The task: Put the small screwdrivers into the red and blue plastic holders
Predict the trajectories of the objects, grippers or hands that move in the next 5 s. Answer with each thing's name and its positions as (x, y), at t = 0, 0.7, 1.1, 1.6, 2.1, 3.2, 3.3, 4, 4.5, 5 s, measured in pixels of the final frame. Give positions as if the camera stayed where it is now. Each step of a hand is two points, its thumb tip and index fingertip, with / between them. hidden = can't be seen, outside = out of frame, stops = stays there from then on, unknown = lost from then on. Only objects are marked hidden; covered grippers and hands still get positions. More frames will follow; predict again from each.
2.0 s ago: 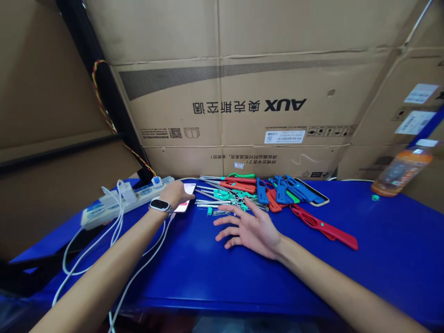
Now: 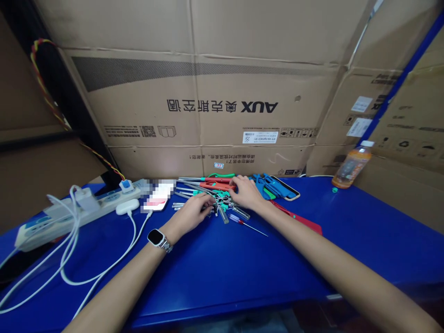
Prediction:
orange long-neck lighter: (218, 186) (223, 184) (221, 206) (232, 222) (238, 227) (239, 230) (241, 230) (236, 230) (220, 210) (221, 211)
small green plastic collar: hidden hidden hidden hidden (203, 186) (221, 197) (224, 196) (226, 210) (210, 193) (208, 192)
left hand: (210, 207)/(215, 207) (202, 192)/(201, 195) (209, 182)/(210, 190) (208, 200)/(205, 201) (206, 189)/(207, 187) (220, 195)/(224, 191) (225, 199)/(228, 193) (229, 216)/(231, 212) (211, 185)/(213, 190) (215, 187)/(217, 194)
right hand: (231, 190)/(231, 189) (230, 189)/(231, 185) (219, 210)/(221, 202) (220, 209)/(220, 209) (224, 205)/(217, 208) (224, 202)/(221, 214) (227, 200)/(222, 209) (223, 193)/(217, 213) (219, 206)/(221, 213) (220, 201)/(218, 210)

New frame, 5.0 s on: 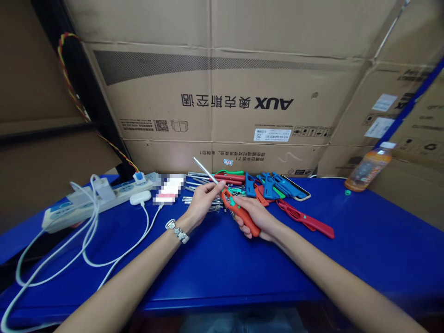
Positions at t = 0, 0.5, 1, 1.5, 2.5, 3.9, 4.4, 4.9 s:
orange long-neck lighter: (234, 205) (232, 199) (234, 172) (232, 172) hidden (236, 176) stops
red long-neck lighter: (231, 178) (231, 178) (231, 178) (231, 178) (216, 166) (240, 233) (248, 235) (249, 241)
small green plastic collar: (220, 186) (218, 185) (222, 167) (220, 172) hidden hidden hidden hidden
left hand: (227, 183)/(228, 190) (220, 178)/(216, 190) (199, 179)/(199, 183) (201, 179)/(204, 183) (202, 170)/(204, 165) (199, 209)/(198, 209) (208, 181)/(209, 182) (211, 175)/(215, 184)
right hand: (232, 196)/(228, 205) (232, 201)/(228, 206) (240, 177)/(239, 175) (237, 174)/(235, 168) (218, 176)/(220, 173) (227, 204)/(229, 214) (231, 202)/(224, 207) (228, 204)/(226, 214)

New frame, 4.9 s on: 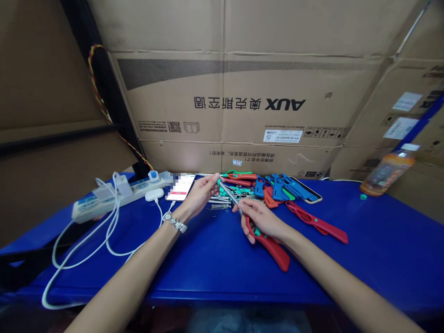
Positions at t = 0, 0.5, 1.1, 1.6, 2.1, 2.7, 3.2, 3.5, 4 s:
red long-neck lighter: (262, 237) (258, 245) (249, 252) (248, 253) (251, 235) (257, 226) (252, 221) (241, 204) (238, 199)
small green plastic collar: (219, 181) (220, 182) hidden hidden hidden hidden (242, 197) (227, 184) hidden
left hand: (222, 175)/(225, 184) (223, 173)/(224, 184) (219, 166)/(222, 181) (214, 166)/(218, 183) (238, 178)/(239, 192) (254, 196)/(257, 198) (247, 188)/(242, 195) (230, 177)/(230, 179) (234, 180)/(233, 184)
right hand: (238, 203)/(235, 213) (231, 205)/(228, 212) (229, 205)/(228, 217) (226, 206)/(229, 219) (233, 195)/(233, 204) (252, 182)/(235, 197) (244, 194)/(241, 190) (234, 201)/(236, 210) (232, 199)/(232, 209)

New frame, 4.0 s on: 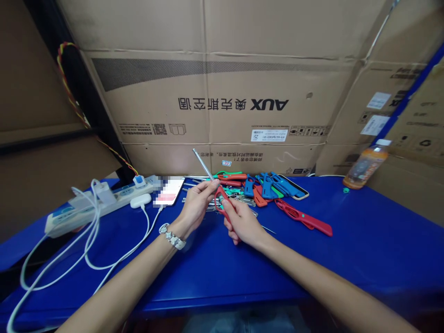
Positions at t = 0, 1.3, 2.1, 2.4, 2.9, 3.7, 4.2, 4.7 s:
red long-neck lighter: (225, 202) (225, 214) (227, 175) (226, 174) (234, 177) stops
blue plastic lighter shell half: hidden hidden hidden hidden hidden (255, 181) (229, 185) (231, 182)
left hand: (221, 182)/(221, 186) (218, 177)/(222, 191) (207, 180)/(209, 176) (213, 183)/(214, 176) (225, 183)/(228, 184) (232, 197)/(233, 201) (229, 190)/(229, 187) (223, 191)/(221, 190)
right hand: (221, 201)/(222, 212) (219, 195)/(214, 215) (233, 174)/(230, 169) (231, 174)/(228, 169) (255, 177)/(255, 182) (249, 184)/(259, 188) (233, 206)/(240, 207) (241, 194)/(238, 200)

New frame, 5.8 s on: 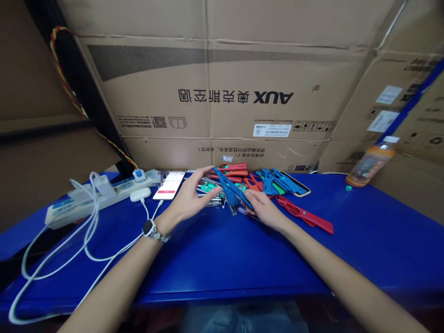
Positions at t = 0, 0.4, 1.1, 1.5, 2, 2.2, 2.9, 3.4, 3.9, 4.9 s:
blue plastic lighter shell half: (231, 196) (221, 217) (224, 222) stops
left hand: (219, 187)/(216, 168) (218, 226)/(218, 215) (213, 195)/(214, 196) (215, 194)/(216, 196) (214, 192)/(218, 194) (214, 195)/(216, 197) (215, 191)/(217, 195) (214, 191)/(216, 194) (217, 190)/(218, 191) (222, 184)/(224, 186)
right hand: (243, 190)/(246, 203) (233, 210)/(243, 221) (241, 193)/(236, 186) (243, 181)/(240, 181) (225, 199)/(230, 201) (230, 186)/(231, 190) (226, 195)/(226, 193) (226, 183)/(226, 186) (232, 183)/(224, 177) (234, 194)/(229, 189)

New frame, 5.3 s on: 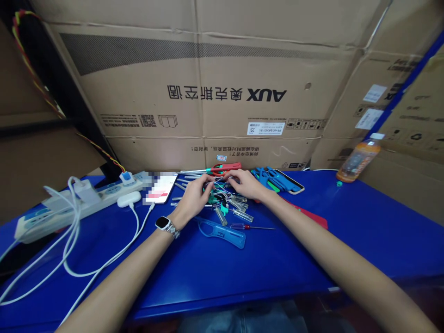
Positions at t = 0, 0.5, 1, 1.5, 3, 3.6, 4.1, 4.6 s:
lighter mechanism with metal tube and wires: hidden (219, 188) (221, 187) (222, 187) (218, 211) stops
left hand: (213, 183)/(216, 184) (215, 187)/(217, 188) (218, 190)/(222, 187) (221, 189)/(225, 184) (222, 225)/(227, 228) (222, 228)/(225, 234) (218, 228)/(224, 232) (216, 227)/(220, 233)
right hand: (229, 181)/(223, 182) (228, 190)/(227, 193) (229, 189)/(230, 192) (231, 185)/(230, 187) (227, 220)/(227, 221) stops

